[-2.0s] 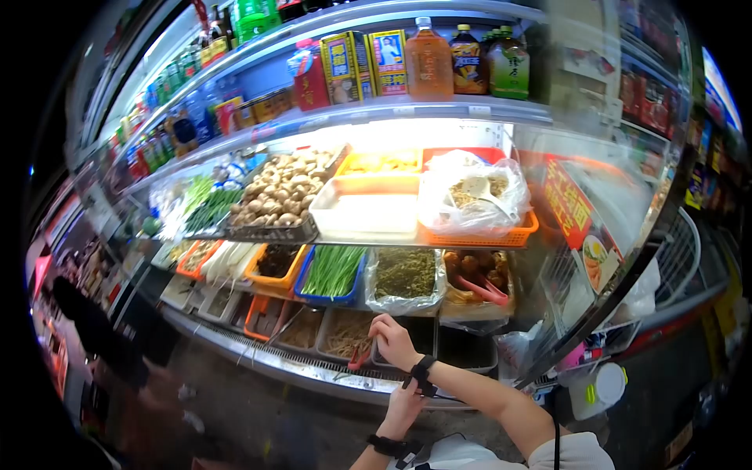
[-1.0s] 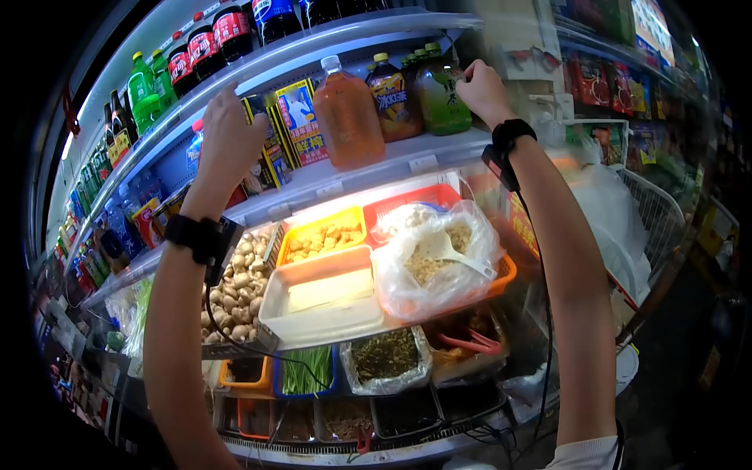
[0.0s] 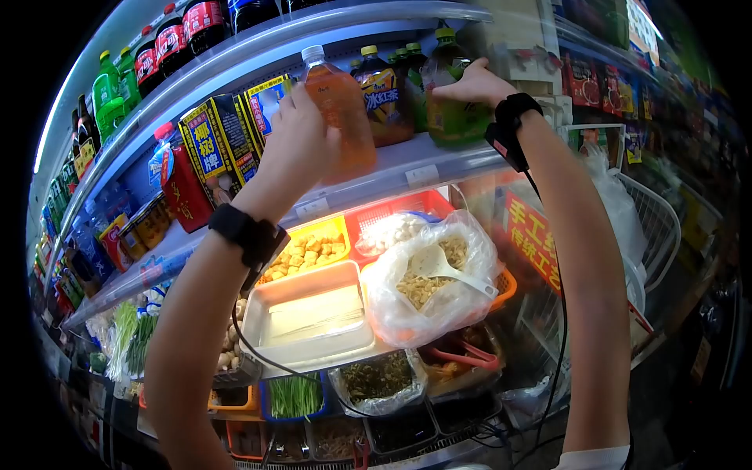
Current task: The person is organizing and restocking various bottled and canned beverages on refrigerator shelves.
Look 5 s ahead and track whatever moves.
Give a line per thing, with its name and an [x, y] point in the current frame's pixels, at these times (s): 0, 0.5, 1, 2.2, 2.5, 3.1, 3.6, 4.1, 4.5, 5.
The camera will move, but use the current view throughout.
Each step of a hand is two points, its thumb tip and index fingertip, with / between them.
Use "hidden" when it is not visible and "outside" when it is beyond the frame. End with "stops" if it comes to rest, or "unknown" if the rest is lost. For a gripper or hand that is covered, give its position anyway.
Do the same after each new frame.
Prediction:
green tea bottle: [455, 94] [442, 119] [458, 96] [404, 94] [403, 98] [404, 97] [405, 99] [415, 99] [449, 95] [458, 85]
green tea bottle: hidden hidden [417, 93] [434, 90] [436, 96] [441, 90] [443, 94] [450, 94] [439, 88] [415, 77]
amber tea bottle with white cap: [340, 117] [334, 118] [324, 121] [314, 100] stops
left hand: [331, 120]/[297, 82] [358, 119]/[284, 91] [340, 123]/[271, 89] [400, 109]/[403, 49] [398, 116]/[405, 51] [397, 114]/[404, 54] [401, 117]/[405, 54] [416, 107]/[415, 48] [454, 100]/[447, 40] [377, 71]/[370, 38]
right hand: [431, 94]/[481, 63] [378, 40]/[393, 17] [431, 75]/[481, 43] [402, 64]/[422, 44] [396, 65]/[393, 61] [413, 54]/[418, 63] [408, 54]/[417, 55] [412, 45]/[419, 57] [451, 40]/[447, 50] [416, 31]/[420, 27]

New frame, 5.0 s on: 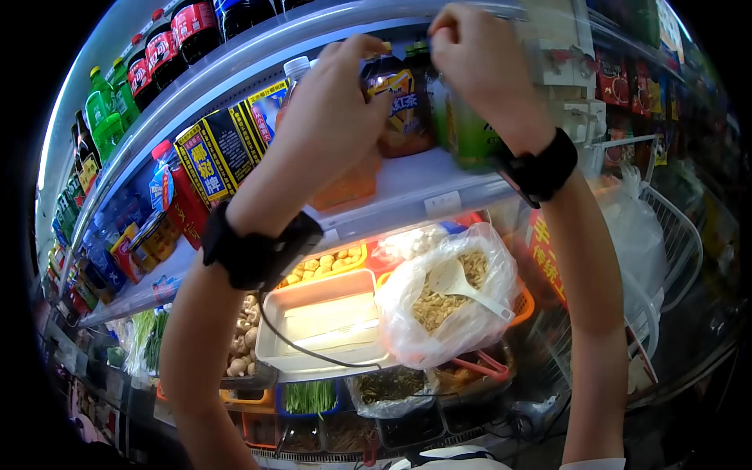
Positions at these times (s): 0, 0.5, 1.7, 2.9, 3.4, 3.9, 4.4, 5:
iced tea bottle with yellow cap: [399, 106] [396, 108] [413, 116] [409, 109] stops
amber tea bottle with white cap: [333, 147] [321, 138] [337, 133] [231, 191] stops
coconut milk carton showing a woman: [270, 117] [270, 117] [270, 117] [270, 117] [270, 117] [278, 145] [297, 135] [271, 153]
left hand: [388, 92]/[378, 47] [353, 143]/[273, 100] [358, 147]/[326, 128] [161, 236]/[143, 217] [185, 237]/[162, 204] [185, 230]/[167, 196] [193, 250]/[184, 216] [212, 224]/[208, 184]
right hand: [438, 37]/[443, 29] [353, 70]/[399, 43] [367, 52]/[404, 39] [210, 209]/[229, 187] [243, 195]/[257, 182] [248, 145]/[255, 125] [266, 106]/[263, 76] [250, 130]/[245, 114]

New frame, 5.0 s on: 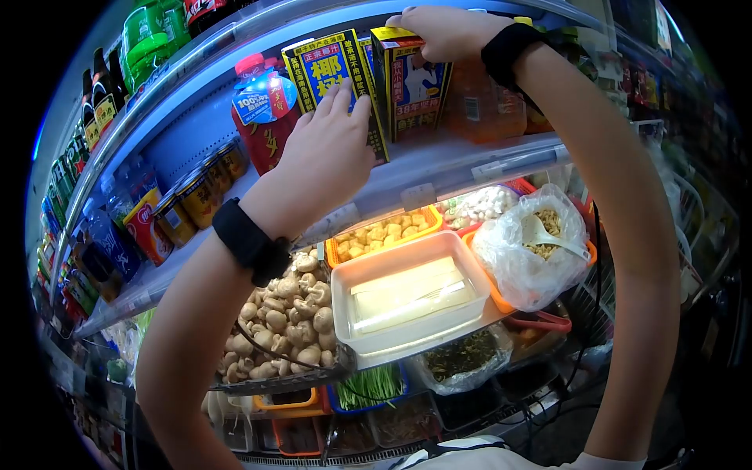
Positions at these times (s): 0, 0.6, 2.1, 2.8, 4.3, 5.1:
left hand: [358, 141]/[360, 93] [357, 127]/[315, 92] [387, 127]/[300, 114] [387, 126]/[300, 105] [266, 168]/[260, 138] [163, 203]/[175, 164]
right hand: [428, 49]/[412, 36] [392, 31]/[384, 29] [369, 36]/[380, 27] [372, 55]/[398, 42] [428, 93]/[426, 47] [376, 225]/[359, 186]

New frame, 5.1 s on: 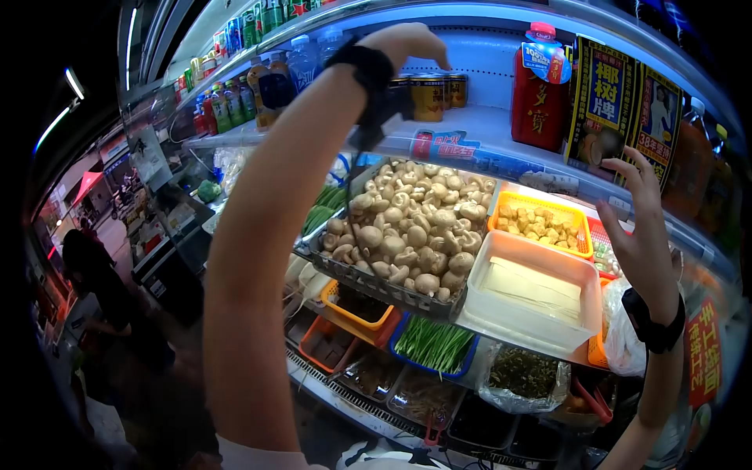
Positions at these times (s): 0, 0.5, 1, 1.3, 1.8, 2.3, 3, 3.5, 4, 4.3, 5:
gold Red Bull can: [392, 98] [392, 98] [388, 100] [397, 102] [397, 105] [388, 101] [376, 99] [378, 104] [372, 99] stops
gold Red Bull can: [428, 99] [428, 99] [425, 100] [434, 103] [423, 104] [417, 102] [420, 104] [420, 104] [407, 100] stops
gold Red Bull can: hidden hidden hidden hidden [421, 87] [421, 87] [421, 87] [421, 87] [421, 87] [421, 85] [443, 90]
left hand: [411, 73]/[440, 53] [337, 83]/[341, 61] [372, 77]/[382, 61] [394, 89]/[398, 77] [400, 89]/[402, 77] [391, 85]/[403, 71] [376, 88]/[393, 76] [400, 72]/[390, 80] [383, 57]/[383, 60] [357, 55]/[366, 53] [371, 103]/[402, 74]
right hand: [610, 198]/[614, 164] [466, 119]/[476, 109] [405, 77]/[435, 65] [409, 80]/[431, 84] [405, 86]/[422, 85] [405, 82]/[414, 75] [396, 89]/[420, 79] [399, 91]/[429, 82] [412, 47]/[438, 59] [407, 75]/[428, 70] [430, 81]/[435, 75]

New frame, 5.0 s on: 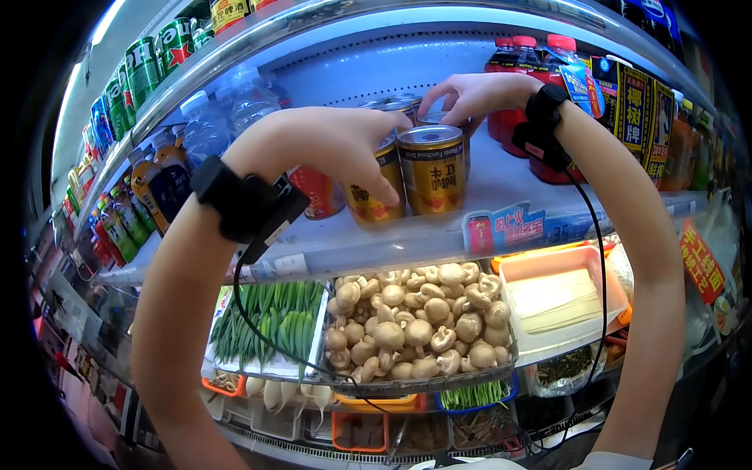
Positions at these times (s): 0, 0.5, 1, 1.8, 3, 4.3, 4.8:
gold Red Bull can: [374, 188] [329, 149] [328, 153] [360, 180] stops
gold Red Bull can: [432, 172] [432, 172] [432, 172] [435, 171] [422, 164] [415, 172] [415, 172]
gold Red Bull can: [448, 135] [454, 137] hidden hidden [457, 152] [491, 94] [464, 127]
left hand: [389, 195]/[402, 127] [330, 153]/[307, 115] [335, 165]/[304, 139] [369, 190]/[326, 141] [415, 163]/[435, 110] [521, 88]/[473, 70] [454, 78]/[410, 59]
right hand: [439, 128]/[424, 113] [393, 92]/[376, 66] [338, 153]/[306, 111] [445, 172]/[412, 129] [457, 122]/[462, 103] [514, 82]/[503, 70] [461, 142]/[458, 92]

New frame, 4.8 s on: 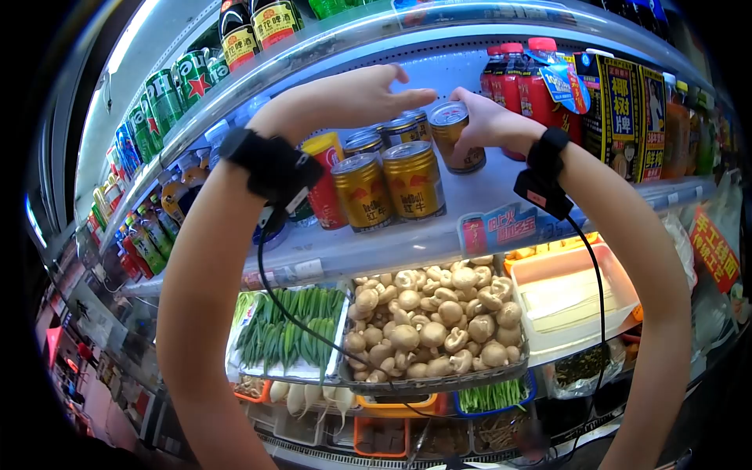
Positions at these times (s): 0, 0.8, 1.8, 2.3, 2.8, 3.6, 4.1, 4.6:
gold Red Bull can: [457, 137] [434, 156] stops
gold Red Bull can: [363, 149] [359, 148] [383, 120] [374, 84] [371, 135] [368, 146] [370, 146] [380, 146]
gold Red Bull can: [399, 133] [399, 133] [399, 133] [399, 133] [399, 133] [399, 133] [396, 132] [457, 135]
left hand: [433, 97]/[399, 82] [386, 145]/[360, 132] [382, 96]/[377, 92] [350, 59]/[355, 72] [340, 114]/[340, 91] [394, 151]/[371, 146] [390, 120]/[368, 148] [393, 125]/[367, 145]
right hand: [455, 152]/[450, 106] [469, 143]/[443, 119] [456, 98]/[441, 93] [387, 79]/[392, 73] [381, 133]/[357, 113] [410, 114]/[401, 103] [399, 133]/[408, 122] [463, 126]/[458, 113]

